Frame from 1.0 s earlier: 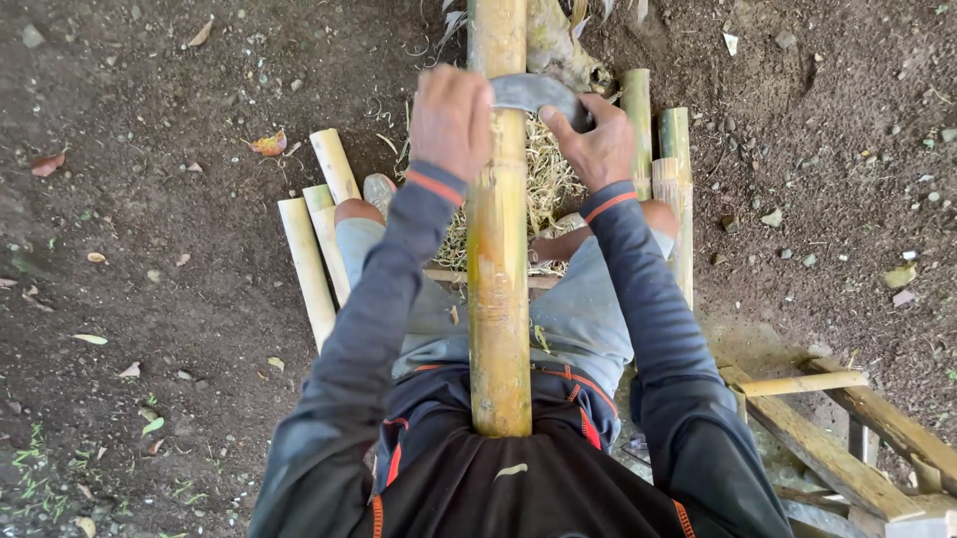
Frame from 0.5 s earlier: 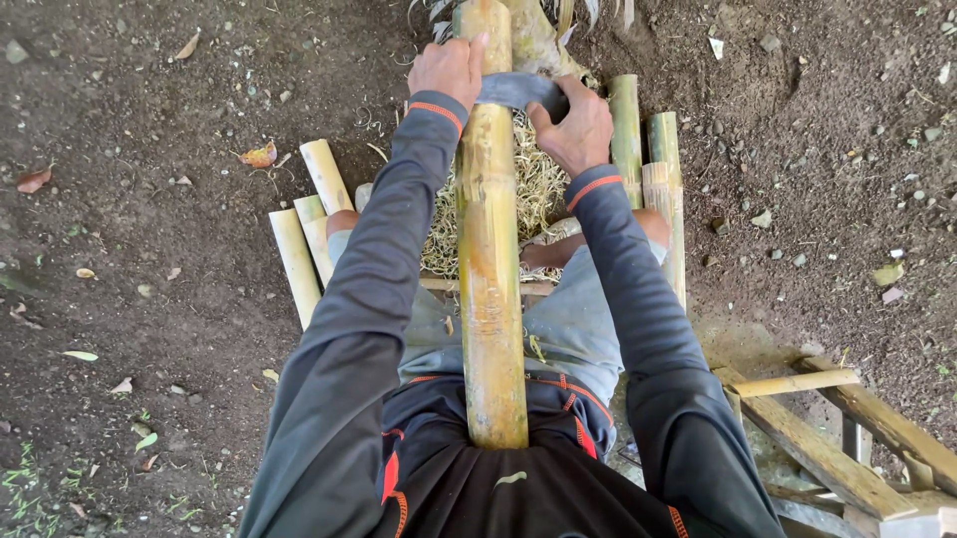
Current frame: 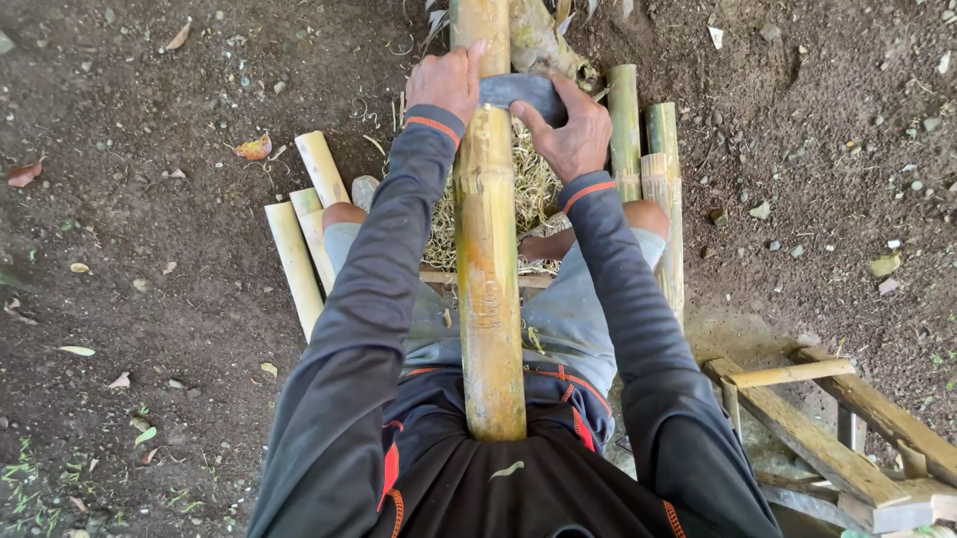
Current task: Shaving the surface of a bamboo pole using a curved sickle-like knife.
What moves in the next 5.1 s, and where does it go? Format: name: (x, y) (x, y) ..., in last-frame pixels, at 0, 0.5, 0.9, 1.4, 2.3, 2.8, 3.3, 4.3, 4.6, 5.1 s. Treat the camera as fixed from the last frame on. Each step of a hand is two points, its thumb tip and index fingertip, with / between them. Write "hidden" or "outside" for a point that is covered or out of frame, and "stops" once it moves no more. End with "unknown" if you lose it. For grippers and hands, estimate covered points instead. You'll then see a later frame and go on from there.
curved sickle-like knife: (511, 90) (514, 134) (509, 74) (516, 150) (511, 148) (514, 79) (519, 140) (515, 143) (515, 158) (516, 128)
left hand: (481, 43)/(462, 68) (472, 98)/(464, 124) (471, 39)/(459, 62) (474, 124)/(469, 146) (475, 119)/(466, 147) (480, 46)/(466, 68) (480, 114)/(471, 144) (480, 114)/(467, 146) (480, 128)/(465, 157) (486, 91)/(469, 121)
right hand: (511, 108)/(547, 76) (516, 151)/(547, 123) (510, 91)/(547, 67) (517, 168)/(550, 152) (515, 166)/(550, 146) (516, 96)/(549, 75) (521, 155)/(554, 135) (517, 158)/(551, 142) (517, 169)/(553, 156) (518, 147)/(551, 131)

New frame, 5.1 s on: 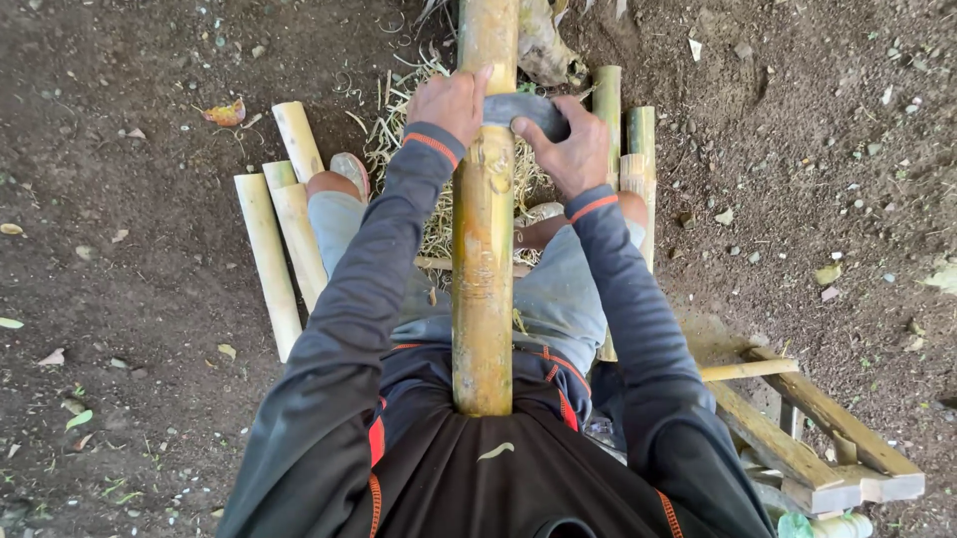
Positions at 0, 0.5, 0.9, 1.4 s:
curved sickle-like knife: (514, 109) (516, 157) (511, 249) (506, 95)
left hand: (488, 69)/(467, 100) (488, 122)/(469, 146) (478, 224)/(460, 244) (475, 57)/(459, 87)
right hand: (517, 127)/(548, 114) (515, 174)/(549, 157) (514, 264)/(541, 242) (508, 110)/(541, 97)

